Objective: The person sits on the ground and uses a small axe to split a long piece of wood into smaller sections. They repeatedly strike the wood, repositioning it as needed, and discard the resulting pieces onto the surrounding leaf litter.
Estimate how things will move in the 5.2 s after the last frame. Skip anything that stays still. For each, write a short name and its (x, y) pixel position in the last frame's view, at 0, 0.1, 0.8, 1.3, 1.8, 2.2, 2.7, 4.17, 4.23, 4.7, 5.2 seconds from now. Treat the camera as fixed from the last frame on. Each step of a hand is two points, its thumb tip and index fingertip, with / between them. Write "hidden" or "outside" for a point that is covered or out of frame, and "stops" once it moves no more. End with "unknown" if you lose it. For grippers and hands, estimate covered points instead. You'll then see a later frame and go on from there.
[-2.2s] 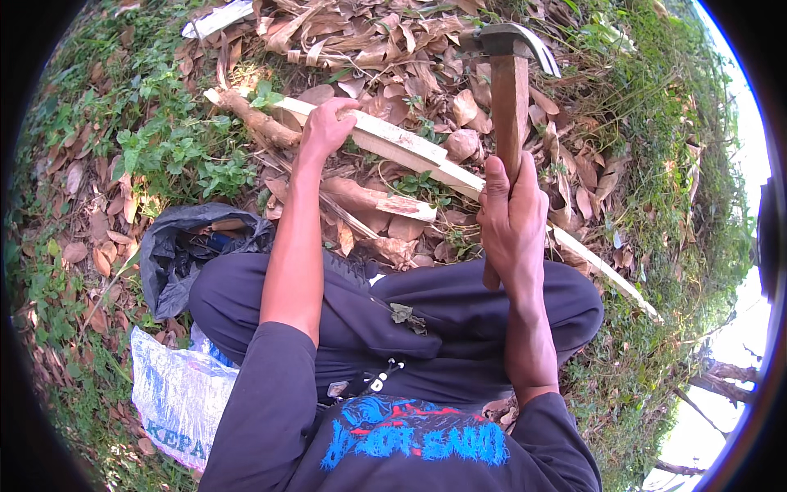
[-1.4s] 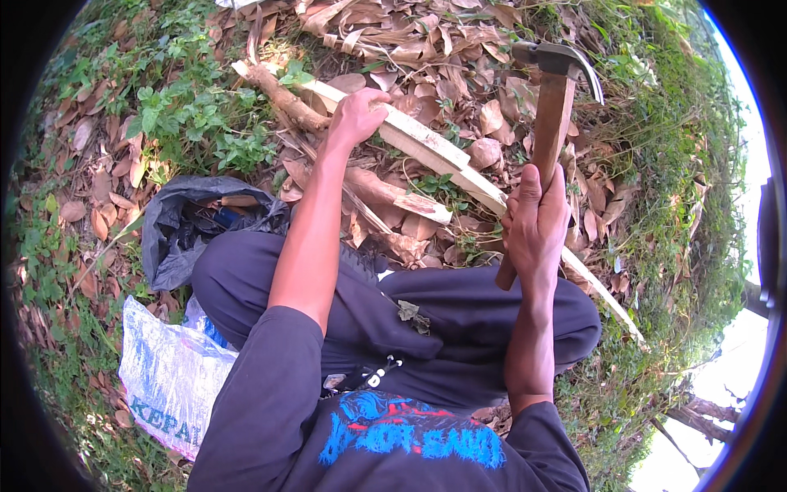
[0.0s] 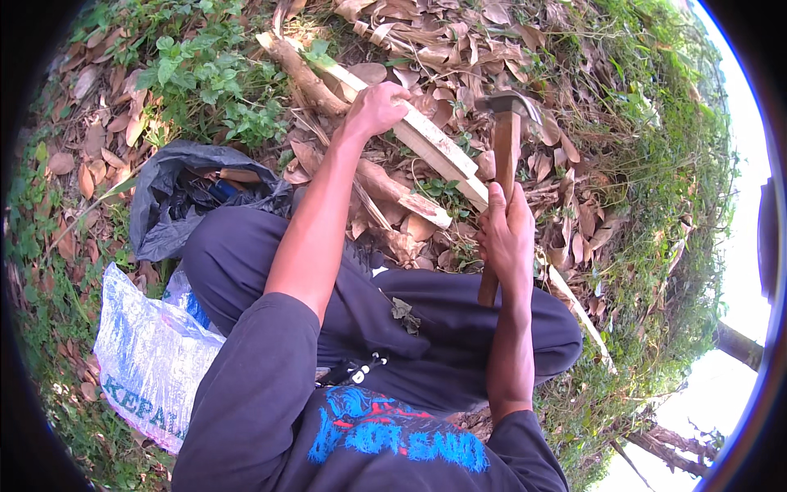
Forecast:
claw hammer with wooden handle: (505, 170) (503, 175) (457, 195) (450, 191) (474, 199) (474, 187) (471, 169) (499, 172) (516, 170) (489, 173) (480, 166)
left hand: (401, 108)/(406, 95) (400, 109)/(404, 97) (385, 104)/(392, 94) (383, 101)/(390, 92) (397, 108)/(402, 99) (400, 108)/(404, 100) stops
right hand: (488, 191)/(487, 202) (483, 205)/(483, 210) (439, 222)/(438, 230) (432, 207)/(445, 199) (470, 211)/(476, 213) (467, 198)/(476, 203) (471, 173)/(473, 189) (500, 179)/(497, 201) (506, 176)/(501, 197) (481, 184)/(485, 199) (474, 177)/(481, 192)

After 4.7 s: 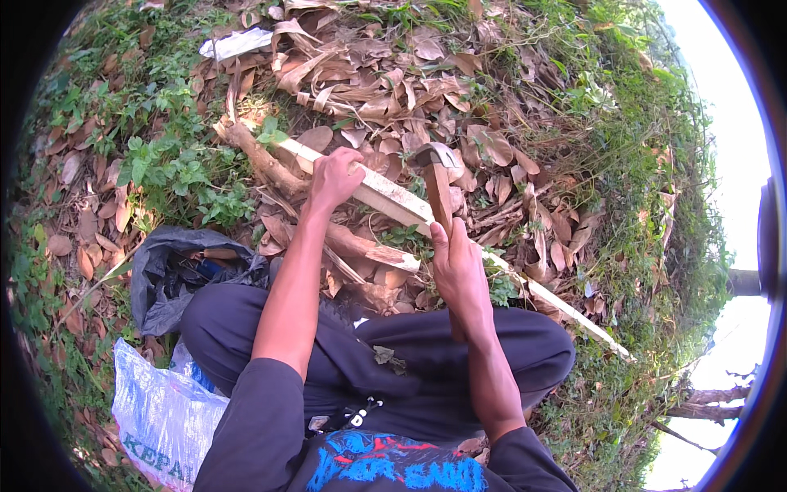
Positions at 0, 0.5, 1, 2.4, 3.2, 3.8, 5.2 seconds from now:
claw hammer with wooden handle: (441, 212) (432, 207) (445, 211) (464, 197) (422, 224) (433, 235) (364, 180)
left hand: (361, 168)/(359, 158) (359, 169)/(357, 159) (365, 171)/(359, 157) (366, 173)/(361, 158) (365, 173)/(362, 158) (368, 160)/(351, 154) (366, 187)/(350, 196)
right hand: (434, 225)/(444, 236) (427, 220)/(439, 230) (441, 223)/(450, 237) (443, 214)/(449, 225) (419, 232)/(430, 246) (433, 229)/(422, 238) (397, 217)/(417, 203)

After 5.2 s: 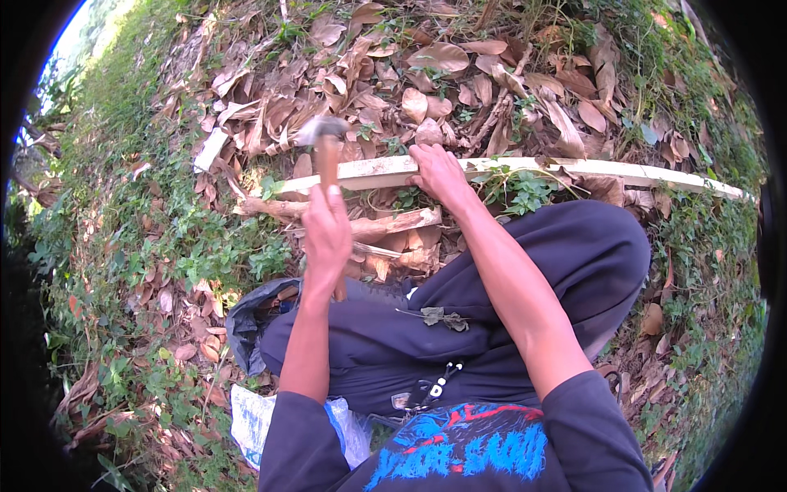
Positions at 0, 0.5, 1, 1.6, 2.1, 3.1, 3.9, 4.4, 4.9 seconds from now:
claw hammer with wooden handle: (328, 182) (280, 168) (263, 163) (277, 174) (271, 171) (341, 196) (320, 184) (352, 205) (264, 182)
left hand: (328, 188)/(331, 199) (303, 183)/(313, 189) (282, 176)/(301, 182) (300, 184)/(314, 188) (291, 186)/(307, 187) (341, 195)/(343, 208) (324, 195)/(334, 204) (350, 202)/(351, 217) (289, 200)/(299, 189)

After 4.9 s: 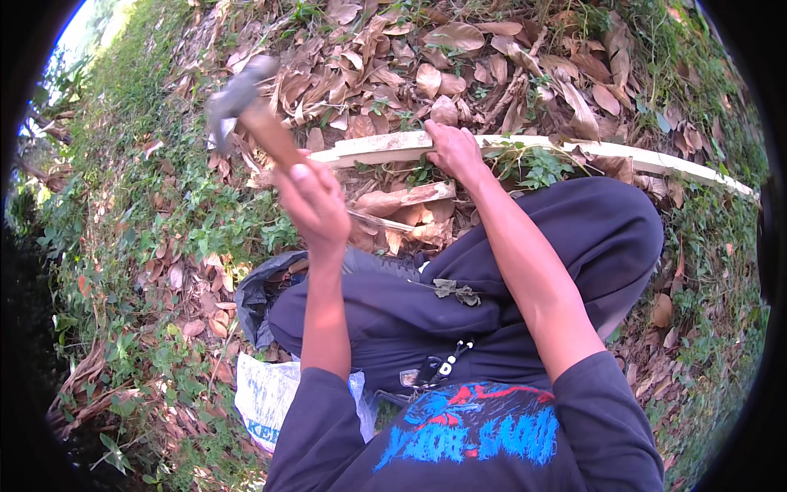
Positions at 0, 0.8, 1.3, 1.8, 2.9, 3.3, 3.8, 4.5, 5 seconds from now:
claw hammer with wooden handle: (280, 148) (375, 180) (332, 158) (285, 153) (392, 163) (422, 158) (429, 162) stops
left hand: (305, 165)/(315, 156) (376, 177)/(372, 187) (326, 174)/(336, 172) (308, 168)/(320, 165) (414, 177)/(397, 178) (325, 213)/(331, 206) (281, 282)/(274, 275) (282, 291)/(280, 291) (276, 291)/(272, 290)
right hand: (431, 155)/(432, 130) (428, 155)/(428, 131) (427, 154)/(428, 131) (429, 156)/(431, 133) (424, 218)/(429, 174) (433, 188)/(438, 185) (433, 196)/(444, 185) stops

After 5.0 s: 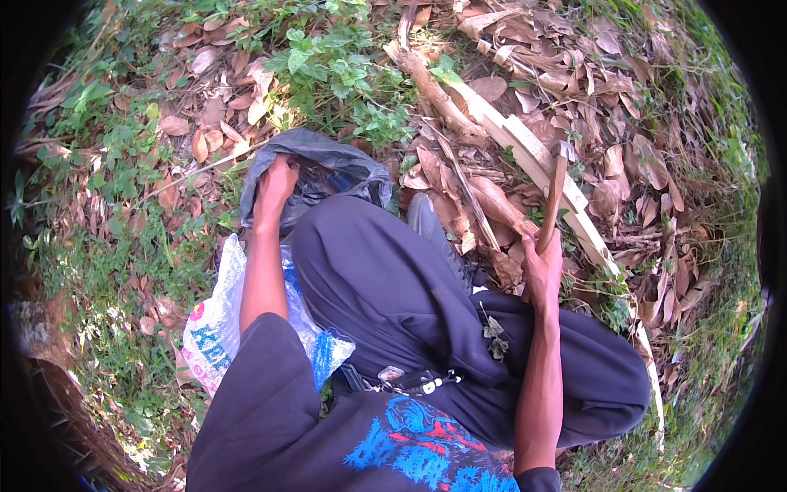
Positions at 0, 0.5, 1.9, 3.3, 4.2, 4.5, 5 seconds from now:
claw hammer with wooden handle: (550, 214) (549, 213) (573, 217) (606, 221) (610, 208) (588, 196) (580, 198)
small metal nail: hidden hidden (398, 49) (534, 147) (539, 148) (546, 146) (547, 147)
left hand: (297, 162)/(291, 157) (300, 168)/(292, 162) (383, 53)/(386, 21) (537, 141)/(534, 141) (542, 147)/(539, 142) stops
right hand: (527, 237)/(538, 237) (526, 236)/(537, 236) (555, 236)/(552, 244) (597, 225)/(593, 229) (598, 219)/(599, 215) (577, 200)/(581, 206) (573, 202)/(581, 210)

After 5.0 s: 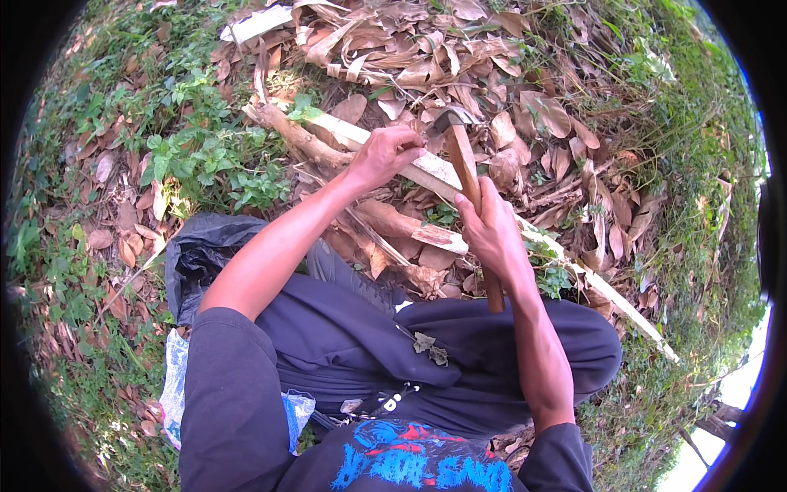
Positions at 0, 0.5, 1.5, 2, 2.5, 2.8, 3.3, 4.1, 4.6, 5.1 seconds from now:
claw hammer with wooden handle: (469, 187) (474, 184) (477, 183) (460, 175) (460, 174) (459, 177) (451, 188) (460, 177) stops
small metal nail: (424, 145) (422, 146) (408, 139) stops
left hand: (424, 151)/(421, 144) (422, 151)/(419, 145) (408, 142)/(406, 140) stops
right hand: (461, 195)/(474, 198) (467, 194)/(480, 197) (469, 191)/(482, 198) (453, 181)/(464, 183) (456, 179)/(467, 180) (452, 181)/(463, 182) (447, 194)/(460, 196) (453, 183)/(466, 184) (450, 184)/(461, 186) (455, 179)/(467, 182)

